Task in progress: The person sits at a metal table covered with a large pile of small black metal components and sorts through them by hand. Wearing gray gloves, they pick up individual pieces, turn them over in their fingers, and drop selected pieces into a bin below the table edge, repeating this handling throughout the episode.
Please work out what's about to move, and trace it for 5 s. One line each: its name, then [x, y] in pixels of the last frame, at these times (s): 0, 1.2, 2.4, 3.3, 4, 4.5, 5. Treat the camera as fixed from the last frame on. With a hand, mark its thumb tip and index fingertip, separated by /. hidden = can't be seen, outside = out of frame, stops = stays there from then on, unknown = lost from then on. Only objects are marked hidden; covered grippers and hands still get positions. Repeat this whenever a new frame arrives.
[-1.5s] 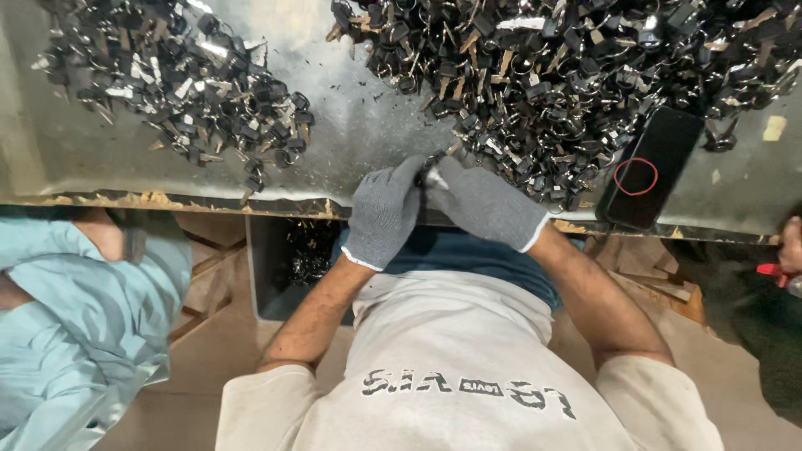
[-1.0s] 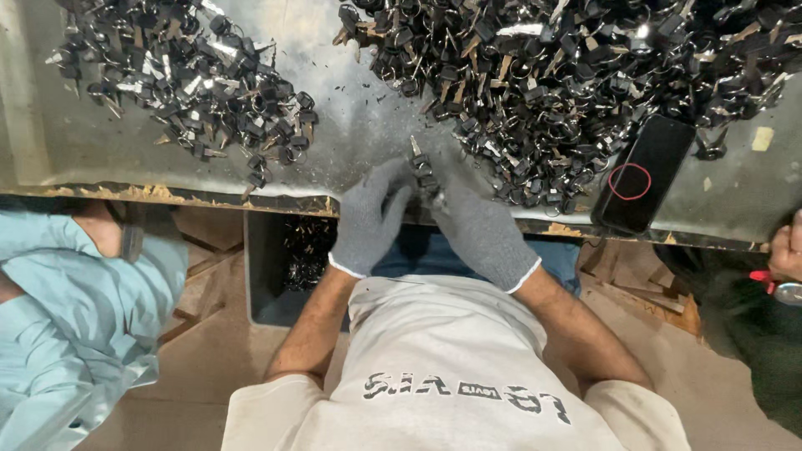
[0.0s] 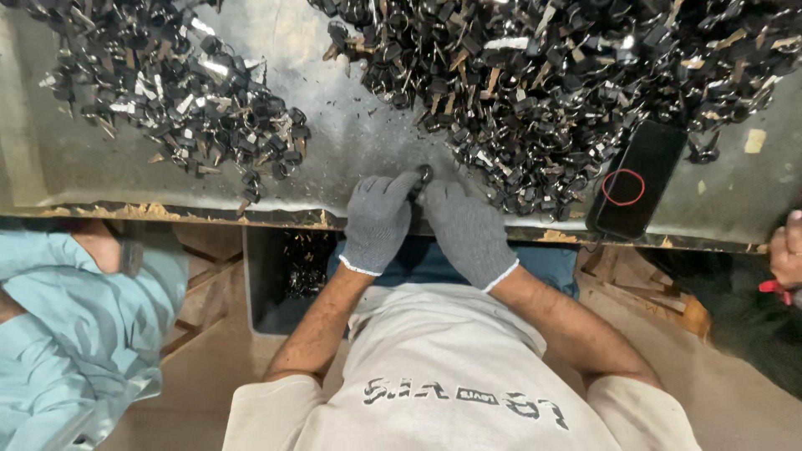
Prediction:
black-headed keys on a ring: [422, 175] [326, 150] [311, 100] stops
left hand: [403, 200]/[414, 174] [331, 172]/[325, 169] [421, 184]/[433, 157] [415, 197]/[419, 182] stops
right hand: [431, 197]/[442, 191] [443, 212]/[455, 205] [444, 216]/[455, 182] [439, 207]/[452, 154] [451, 192]/[468, 187] [449, 198]/[456, 172] [442, 197]/[452, 194]

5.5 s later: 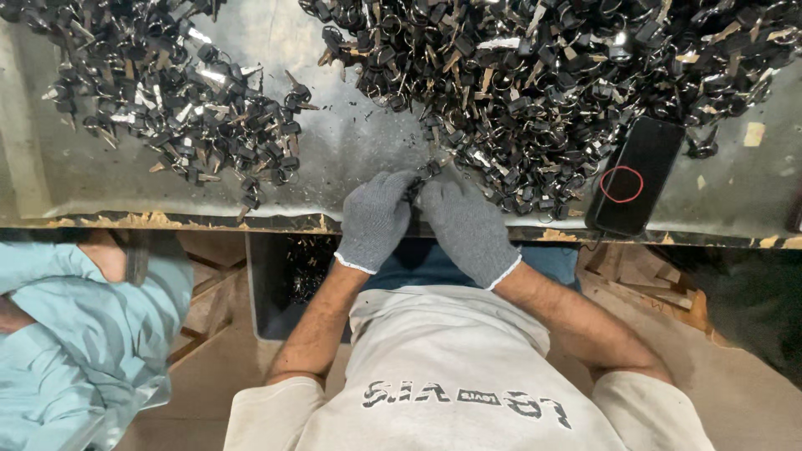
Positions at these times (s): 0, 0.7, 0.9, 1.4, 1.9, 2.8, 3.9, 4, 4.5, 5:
left hand: [404, 198]/[410, 172] [409, 201]/[408, 190] [408, 198]/[405, 186] [405, 202]/[415, 177] [413, 213]/[410, 183] [402, 189]/[407, 172] [405, 196]/[412, 170] [403, 199]/[406, 171] [410, 194]/[406, 180] [415, 202]/[407, 202]
right hand: [431, 206]/[436, 191] [429, 204]/[444, 188] [441, 212]/[458, 204] [422, 218]/[430, 203] [433, 209]/[444, 151] [439, 192]/[441, 181] [433, 199]/[441, 191] [432, 203]/[441, 197] [430, 197]/[438, 176] [427, 219]/[438, 198]

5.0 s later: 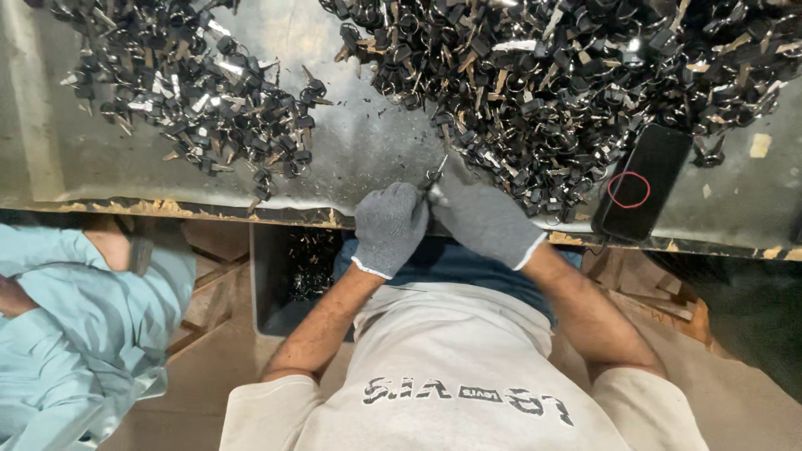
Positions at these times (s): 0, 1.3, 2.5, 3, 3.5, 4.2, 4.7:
thin metal scraping blade: [447, 175] [455, 162] [453, 163] [450, 173] [443, 215] [461, 180] hidden
smaller heap of black-headed keys: [188, 84] [161, 59] [138, 7] [142, 24] stops
left hand: [423, 200]/[415, 200] [252, 96]/[107, 75] [278, 47]/[189, 5] [397, 161]/[373, 135] [426, 195]/[410, 162] [446, 128]/[427, 114] [450, 183]/[448, 170]
right hand: [434, 218]/[445, 197] [438, 203]/[449, 172] [443, 211]/[448, 182] [438, 217]/[444, 188] [445, 252]/[452, 244] [449, 211]/[468, 169] [442, 206]/[450, 187]

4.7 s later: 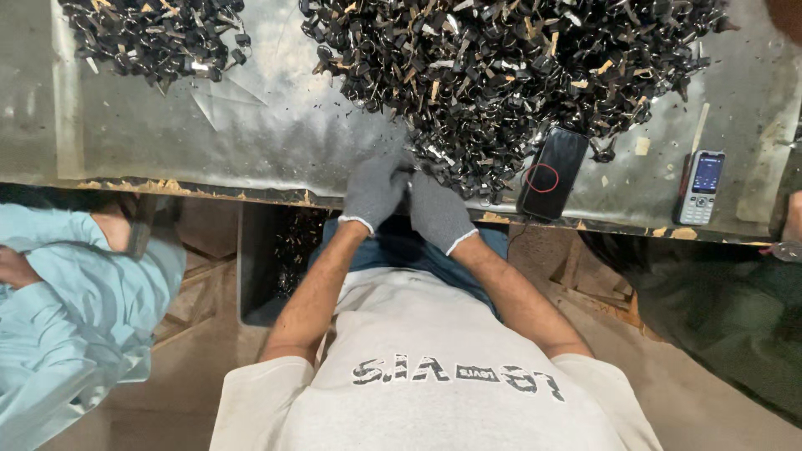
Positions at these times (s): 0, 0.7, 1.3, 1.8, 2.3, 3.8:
left hand: [407, 176]/[407, 165] [393, 185]/[395, 172] [392, 188]/[394, 174] [389, 183]/[399, 165] [396, 173]/[406, 154] [390, 182]/[394, 164]
right hand: [402, 195]/[410, 180] [409, 196]/[418, 161] [417, 189]/[425, 171] [409, 196]/[418, 176] [397, 205]/[403, 173] [410, 185]/[418, 172]

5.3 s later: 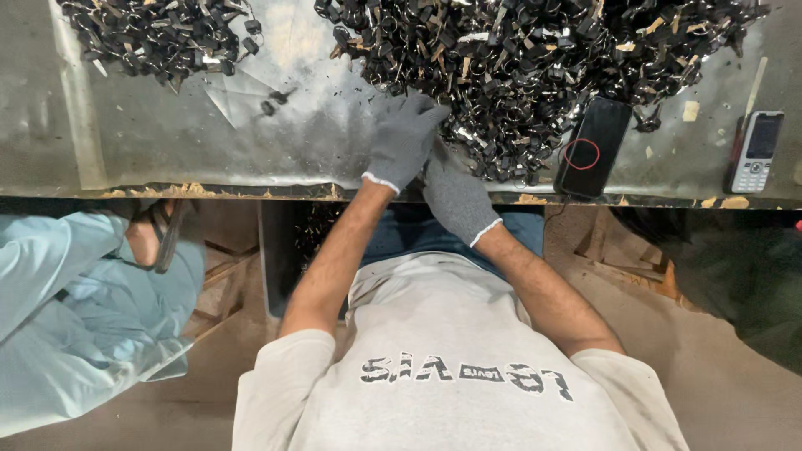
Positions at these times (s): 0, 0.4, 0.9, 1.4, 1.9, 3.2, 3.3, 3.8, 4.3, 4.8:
black-headed keys on a ring: hidden [429, 145] [418, 137] [421, 142] [422, 151] [423, 156] [425, 160] stops
left hand: [432, 125]/[441, 110] [422, 162]/[424, 143] [415, 162]/[417, 153] [414, 162]/[419, 152] [419, 163]/[414, 157] [414, 170]/[421, 147] [414, 168]/[416, 155] [416, 169]/[418, 158] [412, 171]/[421, 150] [412, 170]/[422, 152]
right hand: [425, 186]/[430, 141] [441, 175]/[452, 166] [430, 166]/[437, 151] [432, 168]/[439, 160] [433, 170]/[438, 140] [438, 179]/[442, 169] [436, 179]/[443, 167] [434, 171]/[443, 160] [426, 176]/[434, 168] [422, 172]/[432, 163]

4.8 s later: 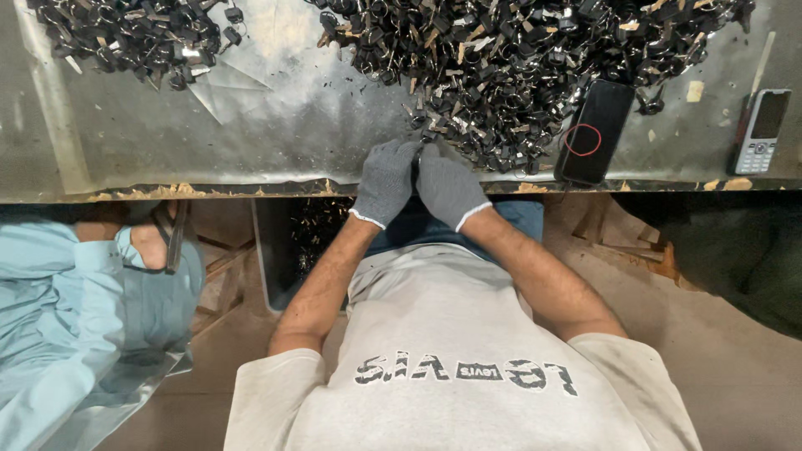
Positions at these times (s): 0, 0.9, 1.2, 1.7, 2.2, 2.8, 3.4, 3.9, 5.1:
black-headed keys on a ring: [417, 153] [419, 160] [265, 129] [74, 100] stops
left hand: [408, 161]/[418, 142] [412, 171]/[406, 172] [377, 124]/[379, 114] [434, 155]/[437, 146] [417, 155]/[414, 142] [410, 154]/[414, 144] [414, 148]/[417, 138] [410, 152]/[414, 139] [408, 156]/[413, 142]
right hand: [418, 163]/[429, 152] [419, 181]/[426, 172] [415, 185]/[421, 135] [428, 183]/[433, 165] [431, 168]/[439, 152] [431, 157]/[440, 151] [433, 150]/[437, 146] [427, 154]/[432, 151] [427, 160]/[432, 155]

